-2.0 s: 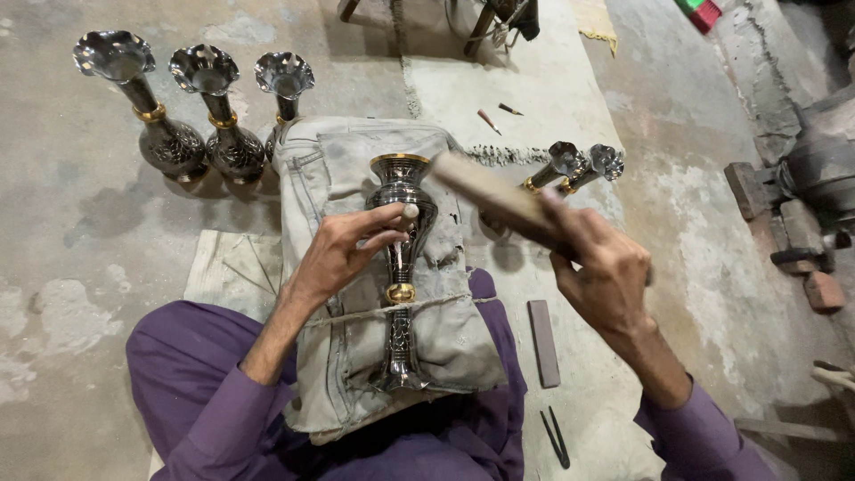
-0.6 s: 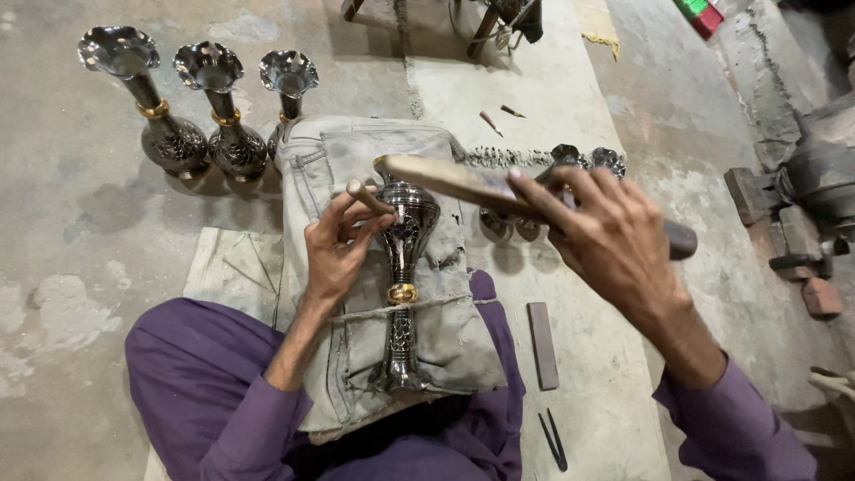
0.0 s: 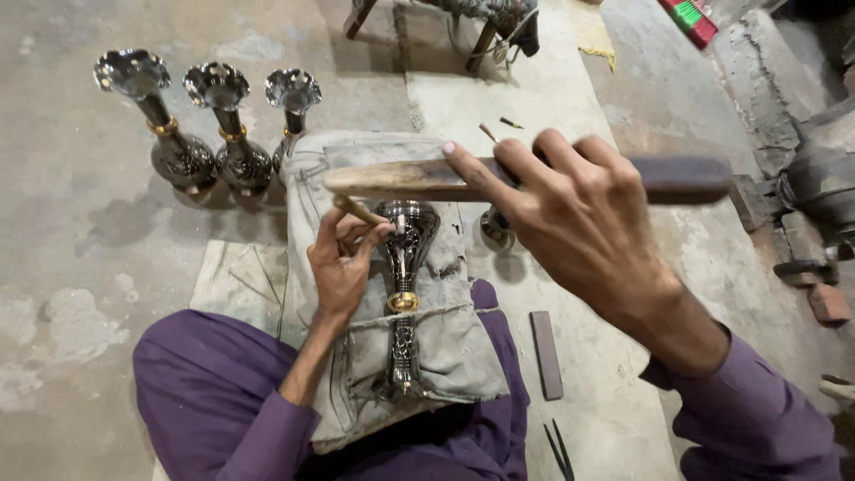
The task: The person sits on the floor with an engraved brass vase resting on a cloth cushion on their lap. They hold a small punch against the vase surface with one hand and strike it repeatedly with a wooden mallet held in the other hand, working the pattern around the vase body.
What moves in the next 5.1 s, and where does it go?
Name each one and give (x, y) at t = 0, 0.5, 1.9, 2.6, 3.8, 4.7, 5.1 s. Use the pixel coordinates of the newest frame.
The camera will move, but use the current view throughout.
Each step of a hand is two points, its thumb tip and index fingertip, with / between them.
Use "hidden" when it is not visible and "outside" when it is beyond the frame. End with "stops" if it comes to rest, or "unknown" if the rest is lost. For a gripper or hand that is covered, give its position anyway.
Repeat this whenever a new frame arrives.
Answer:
long wooden mallet stick: (525, 180) (450, 173) (509, 240) (473, 163) (405, 163) (390, 136) (419, 158)
small engraving punch: (359, 212) (355, 217) (370, 224) (379, 224) (353, 233) (348, 230) (355, 230)
left hand: (380, 228)/(357, 198) (379, 229)/(349, 201) (382, 251)/(374, 215) (388, 249)/(380, 214) (380, 251)/(353, 230) (375, 245)/(340, 221) (379, 247)/(346, 220)
right hand: (510, 187)/(456, 153) (475, 178)/(419, 144) (457, 311)/(460, 286) (525, 205)/(507, 149) (417, 173)/(383, 132) (445, 145)/(401, 114) (419, 163)/(391, 132)

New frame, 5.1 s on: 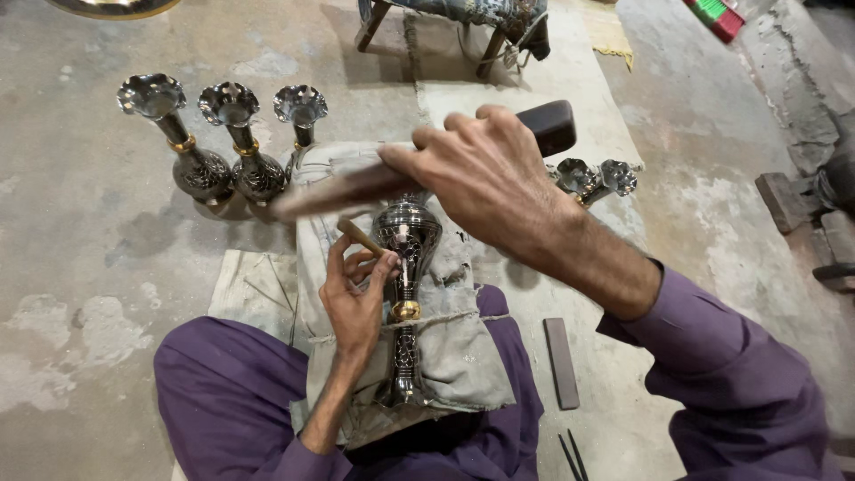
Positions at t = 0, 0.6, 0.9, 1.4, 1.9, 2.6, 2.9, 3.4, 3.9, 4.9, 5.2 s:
long wooden mallet stick: (421, 168) (421, 156) (443, 175) (479, 170) (509, 208) (514, 268) (545, 285) (492, 237) (498, 227) (509, 210) (512, 199)
small engraving punch: (363, 239) (374, 237) (380, 234) (398, 234) (422, 236) (409, 239) (365, 231) (371, 251) (376, 260) (413, 234) (412, 231)
left hand: (386, 256)/(355, 229) (394, 258)/(372, 230) (396, 260)/(376, 226) (405, 264)/(392, 226) (408, 267)/(414, 230) (399, 263)/(413, 241) (387, 257)/(360, 225) (397, 262)/(371, 243) (397, 265)/(370, 250) (415, 259)/(408, 225) (414, 256)/(407, 223)
right hand: (421, 174)/(393, 143) (470, 166)/(430, 140) (492, 189)/(452, 149) (533, 214)/(520, 160) (526, 247)/(528, 200) (534, 297)/(539, 276) (474, 317)/(489, 301) (516, 265)/(507, 220) (500, 229)/(461, 197) (534, 246)/(535, 190) (556, 254)/(558, 195)

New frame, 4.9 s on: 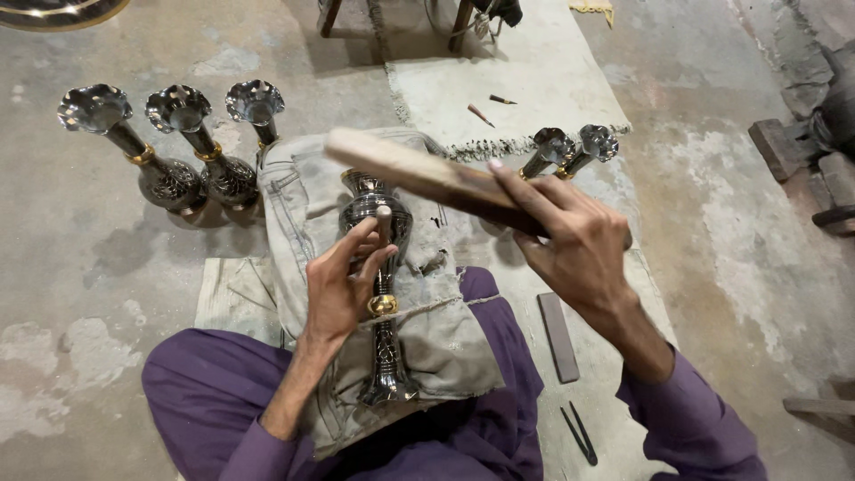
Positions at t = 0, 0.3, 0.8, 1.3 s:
long wooden mallet stick: (474, 191) (476, 178) (495, 187) (509, 254)
small engraving punch: (383, 226) (381, 223) (410, 221) (431, 247)
left hand: (389, 250)/(376, 217) (386, 248)/(375, 215) (397, 250)/(401, 216) (408, 267)/(429, 234)
right hand: (506, 224)/(497, 167) (528, 230)/(521, 170) (515, 248)/(514, 190) (507, 295)/(522, 246)

